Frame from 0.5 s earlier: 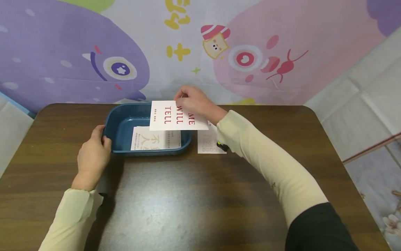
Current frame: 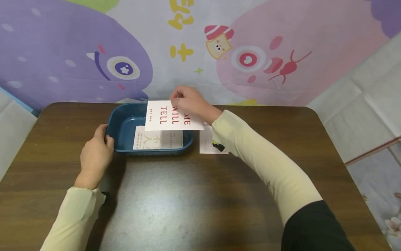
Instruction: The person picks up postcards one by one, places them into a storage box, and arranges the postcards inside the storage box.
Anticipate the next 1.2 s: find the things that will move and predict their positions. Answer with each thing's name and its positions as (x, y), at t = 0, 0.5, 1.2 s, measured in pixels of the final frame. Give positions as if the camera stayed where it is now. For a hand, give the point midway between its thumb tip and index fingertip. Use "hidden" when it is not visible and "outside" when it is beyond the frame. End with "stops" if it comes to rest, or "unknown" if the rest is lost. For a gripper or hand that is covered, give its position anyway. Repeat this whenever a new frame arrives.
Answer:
white "TIME WILL TELL" postcard: (175, 115) (167, 116) (162, 119)
right hand: (171, 103) (165, 104) (160, 106)

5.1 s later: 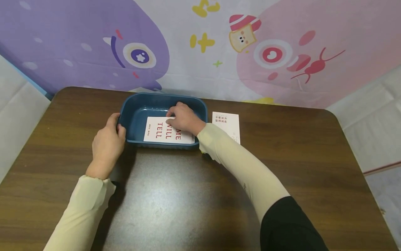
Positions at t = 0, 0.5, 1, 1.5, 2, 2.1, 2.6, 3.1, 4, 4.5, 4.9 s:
white postcard with red Chinese text: (227, 127) (227, 127) (227, 127) (227, 127) (227, 127) (227, 127) (227, 127) (227, 127) (241, 135) (244, 135) (240, 135)
right hand: (167, 120) (167, 120) (168, 116) (172, 113) (186, 109) (190, 108) (215, 111) (231, 120) (233, 129) (233, 132) (234, 128)

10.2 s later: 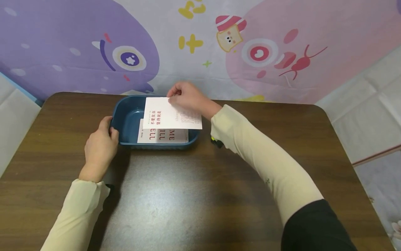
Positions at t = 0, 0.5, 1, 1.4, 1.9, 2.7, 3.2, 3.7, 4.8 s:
white postcard with red Chinese text: (172, 113) (168, 115) (168, 117) (167, 118) (165, 119) (163, 122) (163, 126) (163, 129) (163, 131)
right hand: (169, 100) (165, 102) (165, 103) (164, 105) (161, 106) (159, 109) (159, 112) (159, 116) (159, 119)

